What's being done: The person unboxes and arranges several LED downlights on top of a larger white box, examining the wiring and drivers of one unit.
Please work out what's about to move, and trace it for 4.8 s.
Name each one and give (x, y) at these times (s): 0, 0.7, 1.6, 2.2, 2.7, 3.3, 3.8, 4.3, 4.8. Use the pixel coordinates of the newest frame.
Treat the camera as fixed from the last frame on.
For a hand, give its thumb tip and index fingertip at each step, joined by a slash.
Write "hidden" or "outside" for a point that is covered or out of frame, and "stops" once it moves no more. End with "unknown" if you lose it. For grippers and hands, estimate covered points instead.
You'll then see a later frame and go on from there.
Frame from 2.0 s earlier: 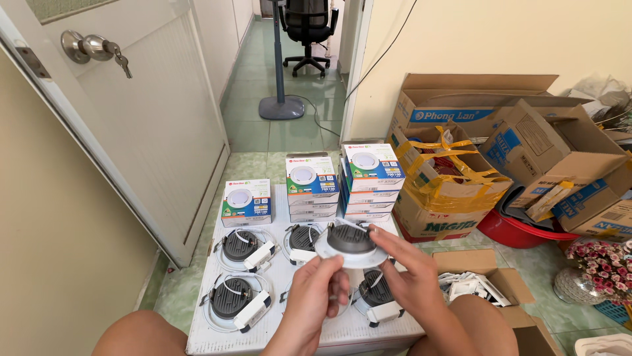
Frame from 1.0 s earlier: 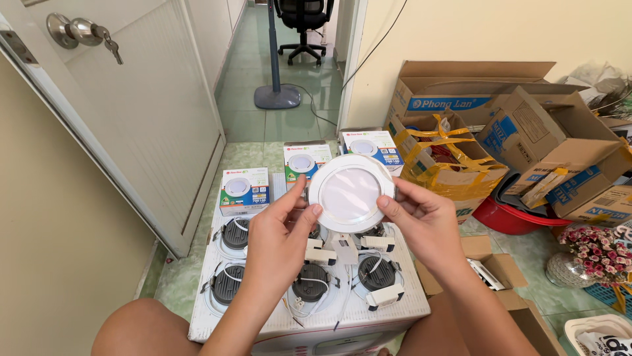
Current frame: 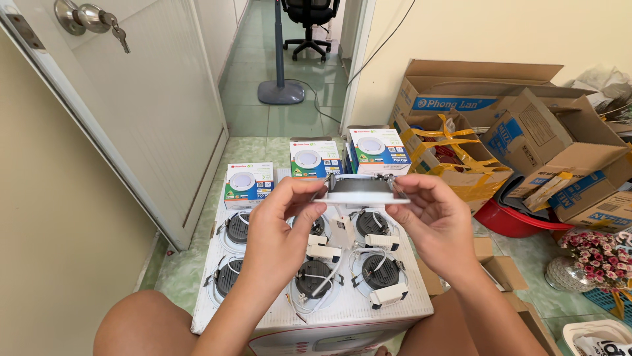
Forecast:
round white LED downlight with wired driver: (360, 191) (358, 186) (352, 185) (360, 193) (374, 196) (386, 210) (367, 188) (352, 190) (339, 208)
left hand: (321, 202)/(321, 185) (322, 207)/(310, 167) (327, 197)/(311, 186) (329, 204)/(326, 179) (342, 204)/(352, 176) (365, 215)/(383, 187) (330, 202)/(326, 175) (315, 199)/(303, 163) (340, 223)/(322, 188)
right hand: (389, 205)/(399, 178) (395, 190)/(392, 172) (390, 187)/(382, 200) (392, 192)/(388, 177) (379, 210)/(382, 188) (367, 219)/(371, 205) (400, 200)/(395, 188) (390, 196)/(389, 178) (352, 209)/(354, 184)

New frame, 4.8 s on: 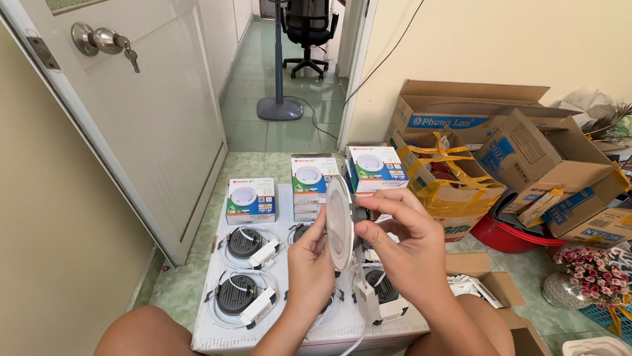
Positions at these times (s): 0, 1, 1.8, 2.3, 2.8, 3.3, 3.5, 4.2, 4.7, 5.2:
round white LED downlight with wired driver: (343, 222) (361, 202) (352, 205) (359, 205) (352, 203) (353, 209) (354, 206) (349, 210) (344, 207) (355, 207)
left hand: (342, 237)/(325, 203) (334, 212)/(323, 184) (338, 219)/(321, 207) (341, 220)/(325, 195) (340, 216)/(323, 203) (318, 214)/(317, 197) (320, 209)/(319, 203) (316, 214)/(313, 200) (317, 221)/(307, 208) (363, 234)/(350, 208)
right hand: (357, 224)/(358, 200) (379, 224)/(385, 192) (377, 213)/(373, 210) (377, 224)/(386, 188) (386, 212)/(379, 199) (385, 210)/(376, 203) (392, 207)/(377, 209) (376, 219)/(377, 199) (373, 221)/(366, 224) (350, 231)/(338, 229)

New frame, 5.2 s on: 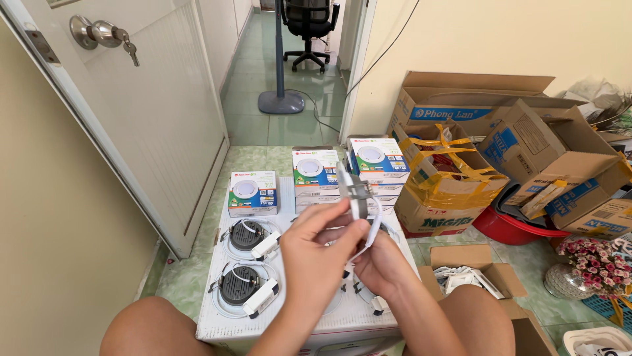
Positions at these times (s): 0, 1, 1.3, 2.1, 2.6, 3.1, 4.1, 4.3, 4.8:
round white LED downlight with wired driver: (355, 198) (345, 193) (346, 191) (347, 198) (369, 186) (317, 265) stops
left hand: (363, 224)/(350, 198) (316, 209)/(309, 200) (315, 208)/(313, 195) (325, 219)/(321, 207) (347, 304)/(339, 272) (319, 275)/(319, 281) (320, 253)/(345, 248) (323, 258)/(345, 250) (331, 267)/(341, 248)
right hand: (351, 222)/(339, 220) (370, 214)/(372, 222) (365, 215)/(371, 219) (364, 224)/(370, 220) (393, 210)/(395, 214) (336, 280)/(340, 285) (356, 291)/(356, 275) (338, 297)/(350, 276) (337, 296)/(346, 279)

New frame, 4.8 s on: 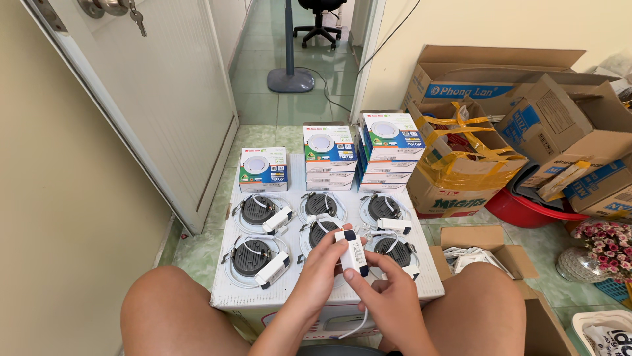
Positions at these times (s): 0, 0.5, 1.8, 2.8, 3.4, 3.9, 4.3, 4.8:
left hand: (343, 241)/(353, 224) (347, 243)/(351, 231) (348, 246)/(346, 237) (342, 244)/(347, 237) (337, 243)/(338, 234) (344, 245)/(338, 236) (342, 243)/(342, 235) (320, 242)/(337, 234)
right hand: (349, 271)/(357, 254) (359, 264)/(351, 257) (374, 259)/(351, 263) (363, 264)/(346, 263) (350, 272)/(352, 257) (343, 274)/(351, 257) (347, 277)/(351, 258) unknown

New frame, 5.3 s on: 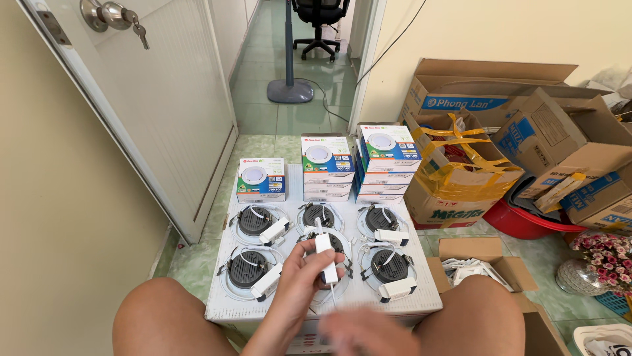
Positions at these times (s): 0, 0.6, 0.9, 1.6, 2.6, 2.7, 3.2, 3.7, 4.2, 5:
round white LED downlight with wired driver: (325, 247) (327, 249) (327, 247) (324, 252) (323, 249) (323, 250) (324, 253) (338, 241) (337, 255) (337, 269)
left hand: (331, 250)/(323, 246) (332, 260)/(327, 234) (337, 271)/(330, 255) (311, 234)/(311, 230) (332, 258)/(321, 255) (331, 260)/(319, 258) (329, 271)/(312, 270) (321, 269)/(302, 256) (311, 258)/(302, 235) (335, 269)/(316, 235)
right hand: (337, 334)/(320, 328) (350, 277)/(340, 252) (352, 254)/(355, 229) (332, 270)/(333, 252) (342, 239)/(345, 231) (336, 241)/(341, 233) (337, 244)/(337, 228) (358, 244)/(357, 216) (356, 265)/(365, 233) (385, 258)/(380, 251)

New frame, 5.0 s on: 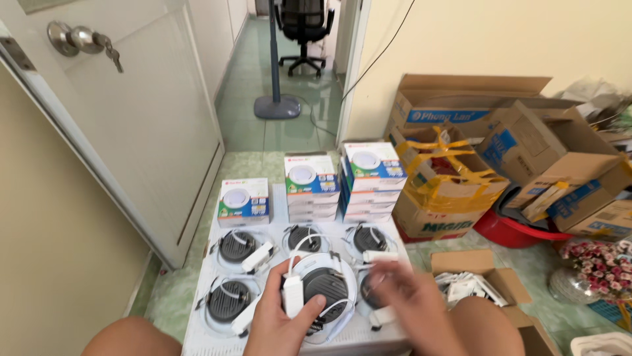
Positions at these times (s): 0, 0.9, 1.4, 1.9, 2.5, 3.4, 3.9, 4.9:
round white LED downlight with wired driver: (323, 294) (331, 331) (321, 320) (325, 315) (330, 319) (333, 319) (388, 317) (441, 295)
white and blue downlight retail box: (310, 176) (310, 176) (310, 176) (310, 176) (310, 176) (310, 176) (310, 176) (314, 196)
left hand: (321, 295)/(300, 258) (335, 345)/(320, 282) (318, 325)/(308, 273) (321, 314)/(308, 267) (326, 319)/(310, 272) (327, 311)/(317, 272) (309, 201)/(292, 187) (300, 210)/(294, 184)
right hand: (373, 279)/(368, 271) (338, 279)/(327, 269) (361, 289)/(343, 270) (366, 324)/(357, 303) (351, 333)/(356, 293) (358, 336)/(356, 288) (410, 347)/(412, 305) (458, 325)/(463, 293)

